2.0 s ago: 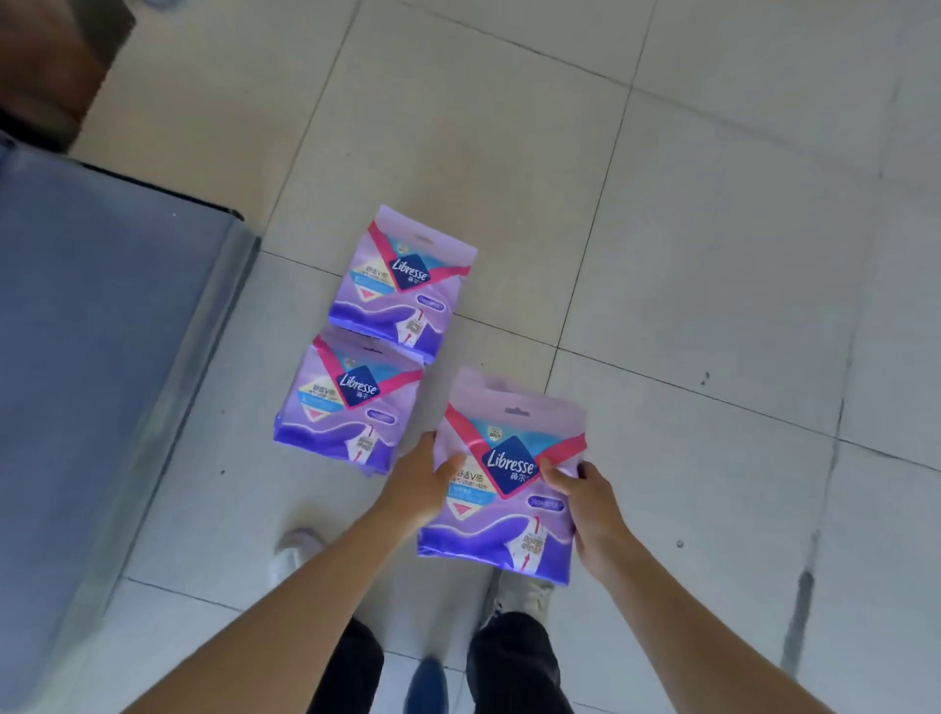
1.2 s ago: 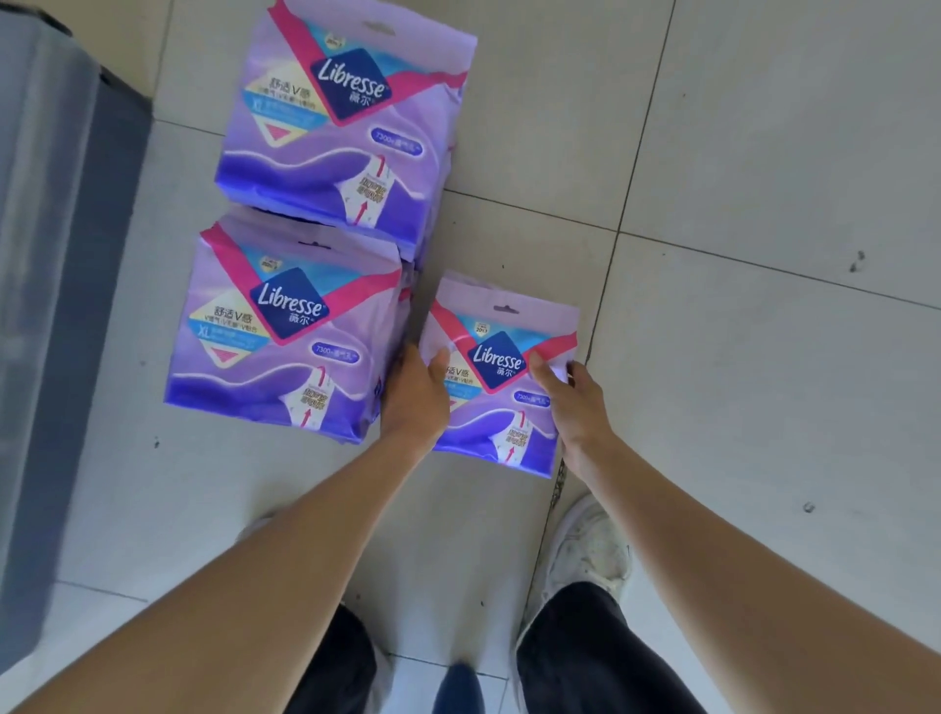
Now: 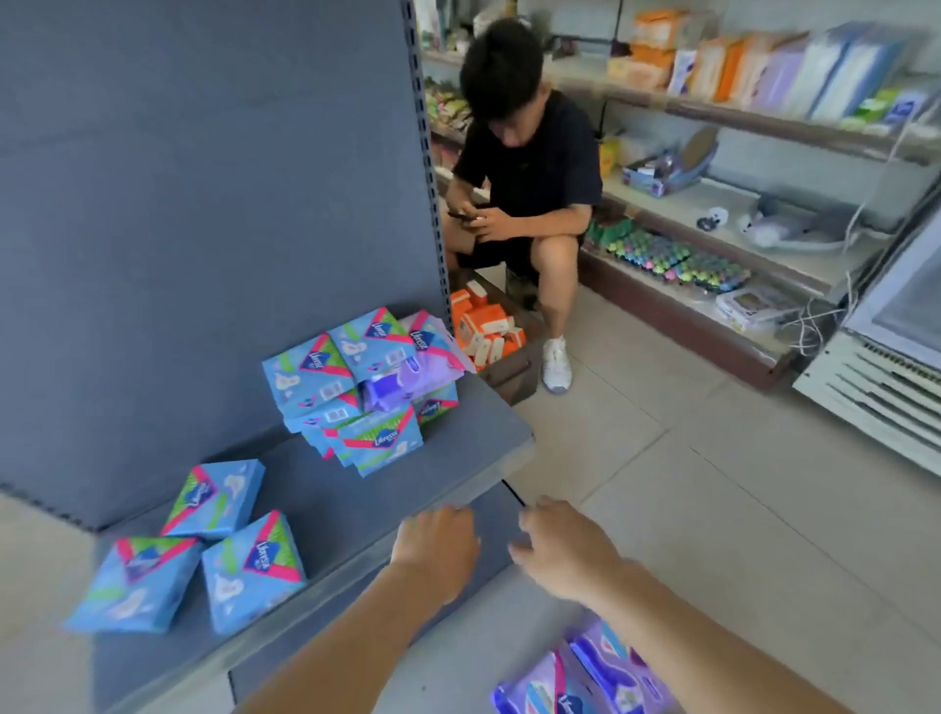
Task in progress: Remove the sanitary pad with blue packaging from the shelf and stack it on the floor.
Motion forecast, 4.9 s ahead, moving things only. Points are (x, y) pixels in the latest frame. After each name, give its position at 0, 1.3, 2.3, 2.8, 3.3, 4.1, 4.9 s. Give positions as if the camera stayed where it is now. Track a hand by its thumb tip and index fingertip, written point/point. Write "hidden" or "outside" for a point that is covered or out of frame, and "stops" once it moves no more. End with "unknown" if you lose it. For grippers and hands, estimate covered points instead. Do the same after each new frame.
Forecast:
purple Libresse pad pack: (416, 368) (399, 365) (579, 529) outside outside outside outside
left hand: (477, 529)/(464, 521) (372, 412)/(364, 422) (533, 500)/(521, 496) (687, 713)/(665, 685) outside outside (286, 565)/(296, 556)
right hand: (511, 532)/(525, 522) (409, 371)/(423, 375) (631, 527)/(623, 512) outside outside outside (378, 558)/(389, 555)

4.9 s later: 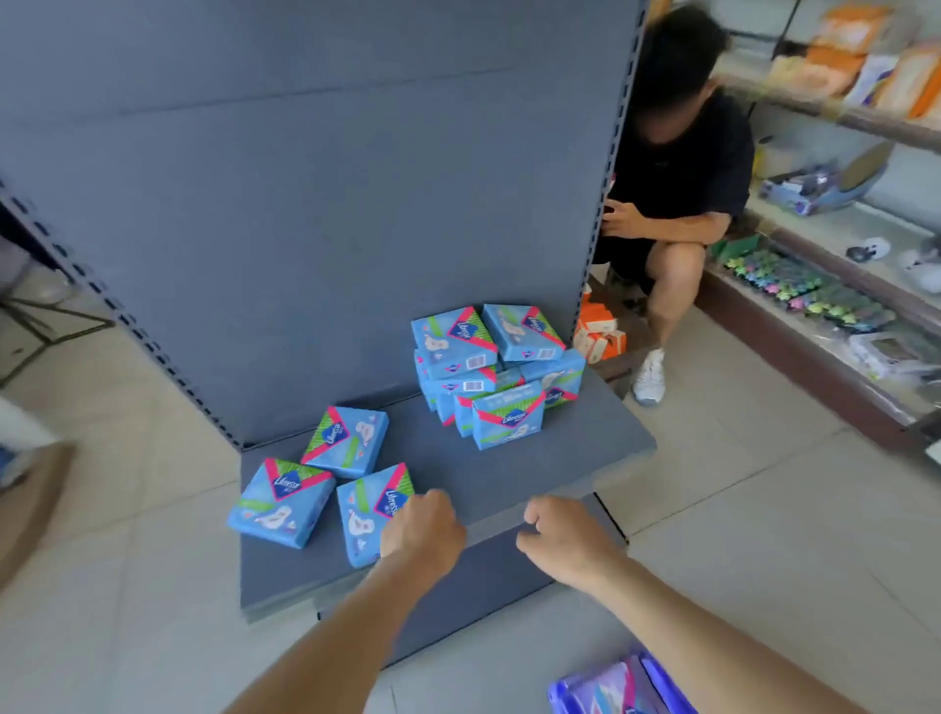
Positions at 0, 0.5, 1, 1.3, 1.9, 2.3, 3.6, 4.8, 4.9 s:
blue Libresse pad pack: (376, 511) (376, 511) (371, 510) (339, 490) (273, 490) (271, 490) (666, 597) outside outside
blue Libresse pad pack: (281, 501) (281, 501) (291, 500) (285, 503) (275, 537) (277, 539) hidden hidden hidden
left hand: (443, 519)/(445, 512) (297, 518)/(298, 515) (266, 504)/(266, 487) (255, 478)/(244, 483) (245, 471)/(241, 485) (238, 472)/(240, 487) (626, 555)/(615, 552) outside outside
right hand: (529, 533)/(536, 533) (379, 521)/(399, 507) (340, 538)/(405, 494) (345, 493)/(370, 467) (274, 467)/(300, 456) (295, 476)/(307, 487) (698, 598)/(695, 599) outside outside

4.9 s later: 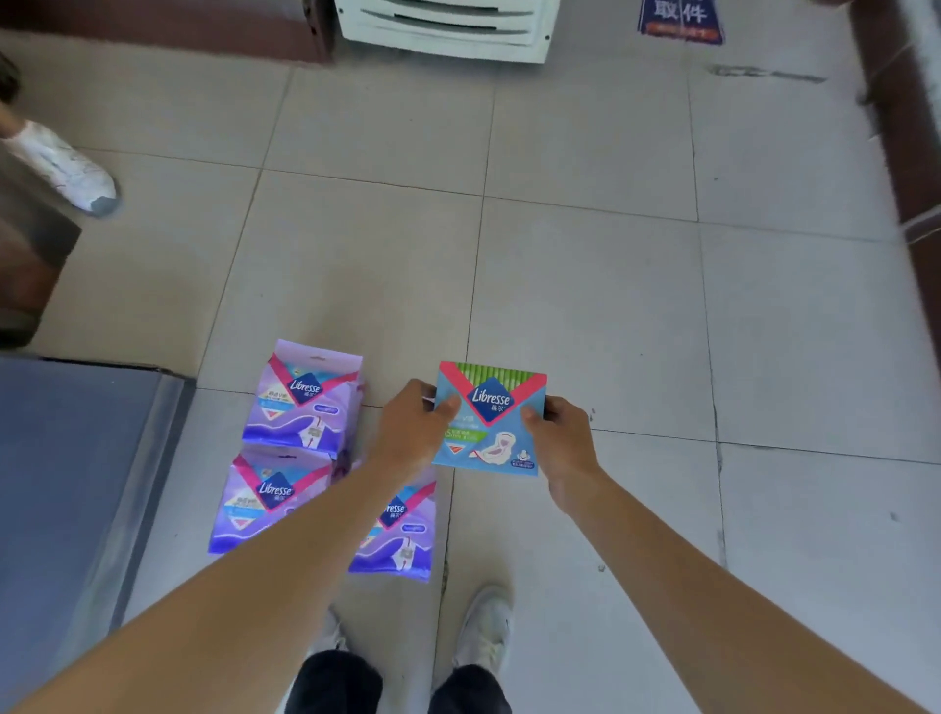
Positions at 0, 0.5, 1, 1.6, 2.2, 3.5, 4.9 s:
left hand: (455, 392)/(443, 399) (476, 415)/(468, 416) (463, 400)/(456, 401) (465, 389)/(454, 388) (431, 358)/(426, 370) outside outside
right hand: (525, 411)/(520, 410) (522, 421)/(520, 420) (500, 409)/(500, 408) (505, 401)/(502, 405) (496, 379)/(497, 374) outside outside

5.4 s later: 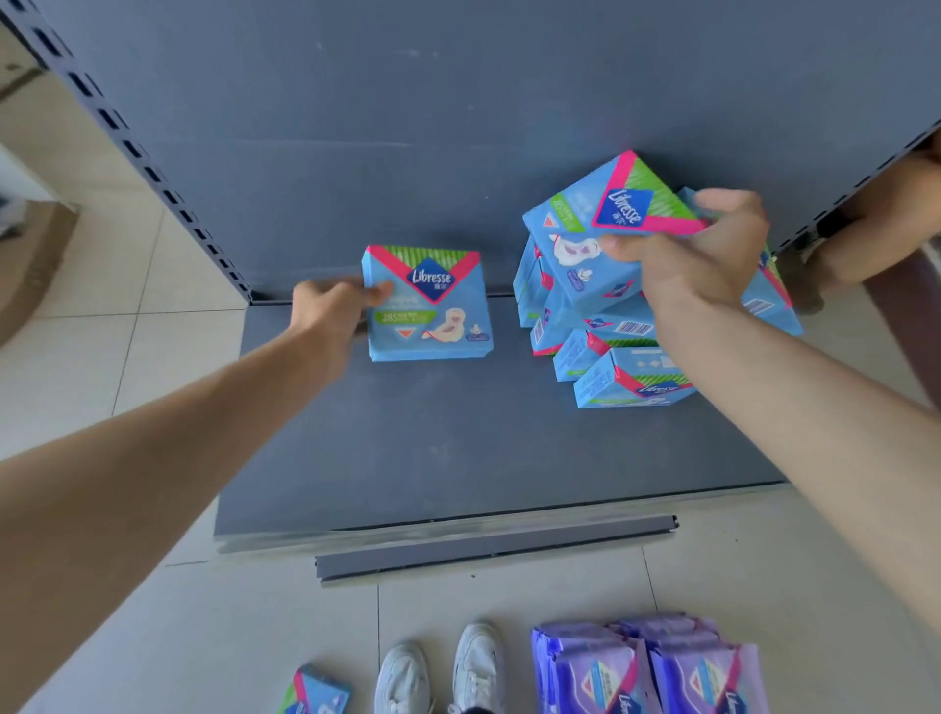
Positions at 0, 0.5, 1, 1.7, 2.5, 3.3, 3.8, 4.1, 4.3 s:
blue Libresse pad pack: (426, 302) (404, 318) (448, 422) hidden hidden hidden hidden hidden hidden
blue Libresse pad pack: (615, 228) (490, 311) (456, 353) outside outside outside outside outside outside
left hand: (392, 295)/(387, 281) (390, 312)/(401, 306) (401, 314)/(421, 339) outside outside outside outside outside outside
right hand: (597, 232)/(692, 201) (512, 277)/(529, 279) (500, 309)/(500, 320) outside outside outside outside outside outside

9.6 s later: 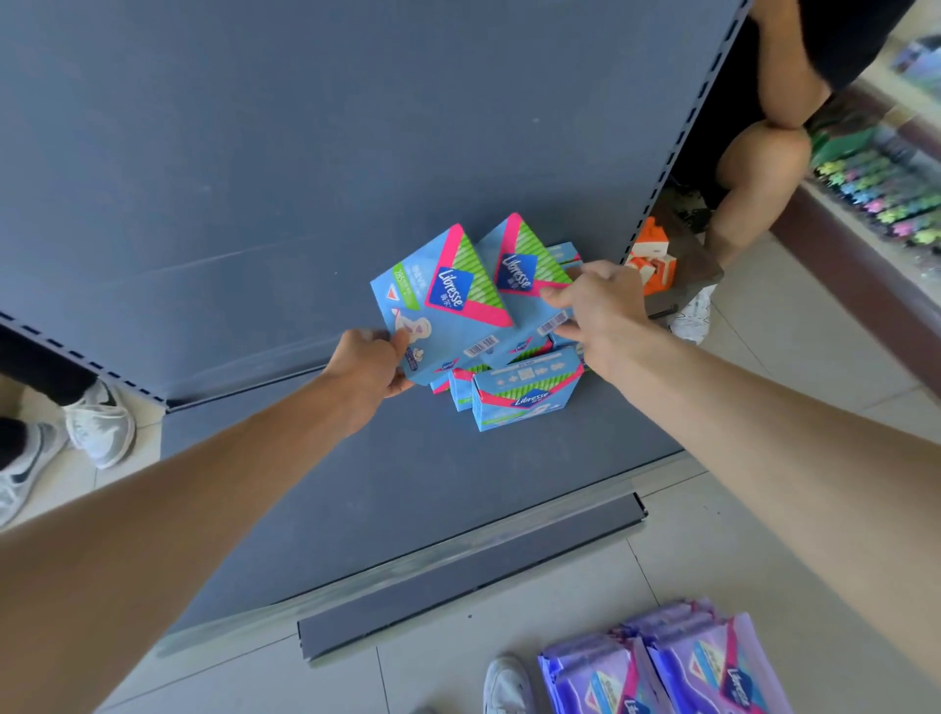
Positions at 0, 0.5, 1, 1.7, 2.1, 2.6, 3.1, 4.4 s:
blue Libresse pad pack: (441, 302) (489, 289) (511, 291) (596, 341) (664, 426) (924, 620) outside outside
blue Libresse pad pack: (522, 277) (539, 347) (548, 358) (581, 417) (643, 510) (887, 712) outside hidden
left hand: (409, 327)/(415, 339) (464, 321)/(471, 330) (495, 328)/(493, 337) (596, 304)/(579, 313) (666, 409)/(641, 393) (929, 599)/(913, 603) outside outside
right hand: (538, 294)/(554, 281) (564, 287)/(564, 288) (531, 301)/(559, 295) (636, 333)/(642, 326) (721, 423)/(700, 414) outside outside outside

